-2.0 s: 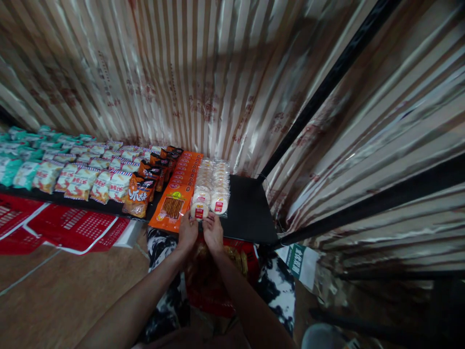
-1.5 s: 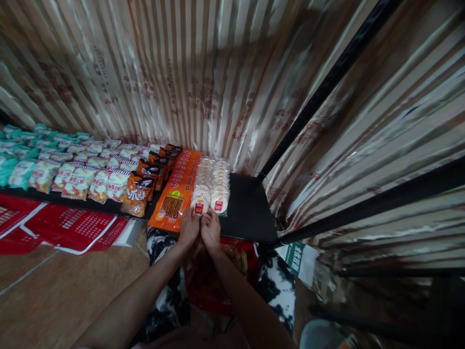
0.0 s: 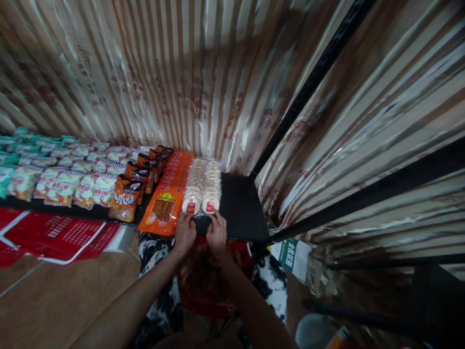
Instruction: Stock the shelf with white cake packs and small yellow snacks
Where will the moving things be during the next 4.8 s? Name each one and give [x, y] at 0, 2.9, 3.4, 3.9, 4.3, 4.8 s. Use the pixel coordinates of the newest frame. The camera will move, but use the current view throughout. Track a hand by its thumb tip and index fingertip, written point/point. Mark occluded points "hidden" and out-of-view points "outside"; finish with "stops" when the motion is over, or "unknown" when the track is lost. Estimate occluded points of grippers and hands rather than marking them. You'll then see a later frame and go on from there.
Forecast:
white round cake pack with red label: hidden [189, 255] [193, 257] [199, 259] [203, 246] [210, 223]
left hand: [191, 223]/[194, 215] [190, 270]/[196, 268] unknown

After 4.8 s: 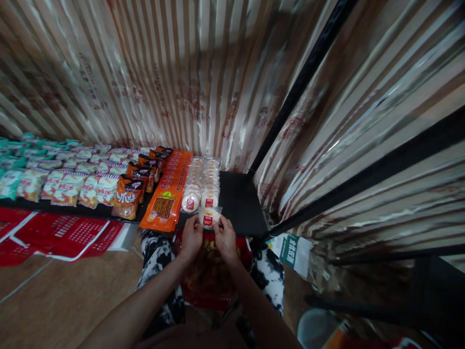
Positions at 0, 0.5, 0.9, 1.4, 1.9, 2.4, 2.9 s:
white round cake pack with red label: [209, 218] [209, 211] [209, 208] stops
left hand: [199, 225]/[200, 217] [201, 218]/[202, 210] [201, 217]/[201, 207] [203, 219]/[202, 206] [203, 223]/[205, 209] [200, 221]/[205, 212] [190, 219]/[193, 205]
right hand: [215, 222]/[215, 216] [215, 217]/[216, 210] [215, 214]/[217, 208] [215, 213]/[217, 207] [216, 214]/[219, 205] [214, 217]/[210, 210] [214, 219]/[209, 211]

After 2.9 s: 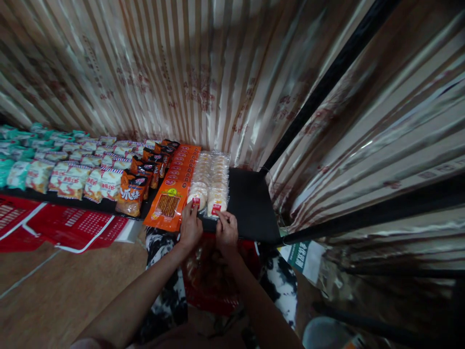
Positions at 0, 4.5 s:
right hand: [221, 221]/[216, 211] [207, 256]/[206, 258]

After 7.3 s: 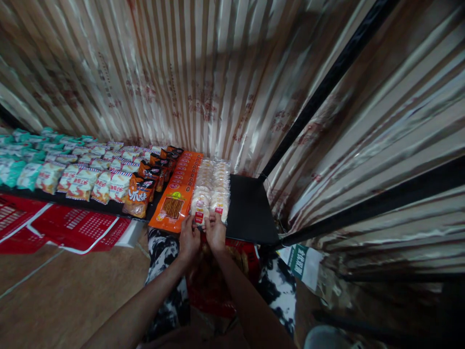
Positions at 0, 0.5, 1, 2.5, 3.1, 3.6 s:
left hand: [195, 228]/[194, 216] [196, 228]/[196, 216] [196, 226]/[196, 215] [198, 220]/[197, 209] [206, 209]/[199, 197] [206, 209]/[199, 195]
right hand: [207, 217]/[207, 216] [208, 221]/[207, 212] [216, 220]/[213, 211] [219, 215]/[224, 205] [217, 208]/[228, 198] [219, 206]/[230, 197]

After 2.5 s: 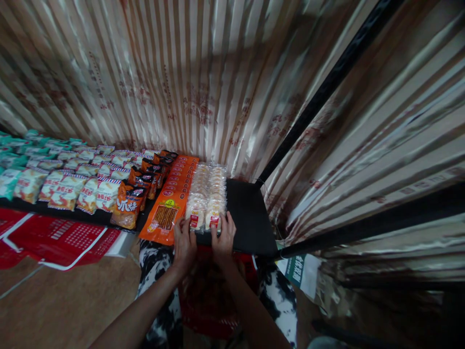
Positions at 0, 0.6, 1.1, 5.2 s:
left hand: [192, 230]/[191, 218] [200, 218]/[193, 204] [201, 217]/[193, 203] [197, 164]/[201, 169]
right hand: [215, 225]/[220, 213] [213, 217]/[224, 206] [214, 215]/[226, 205] [234, 178]/[233, 176]

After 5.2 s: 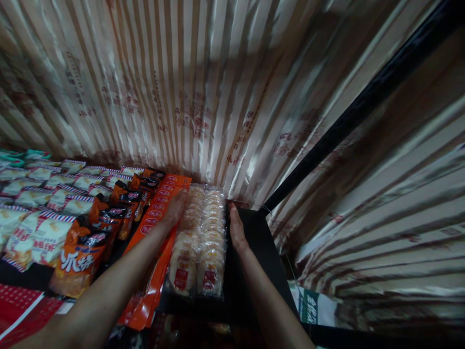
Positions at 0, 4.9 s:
left hand: [187, 191]/[192, 196] outside
right hand: [234, 209]/[231, 203] outside

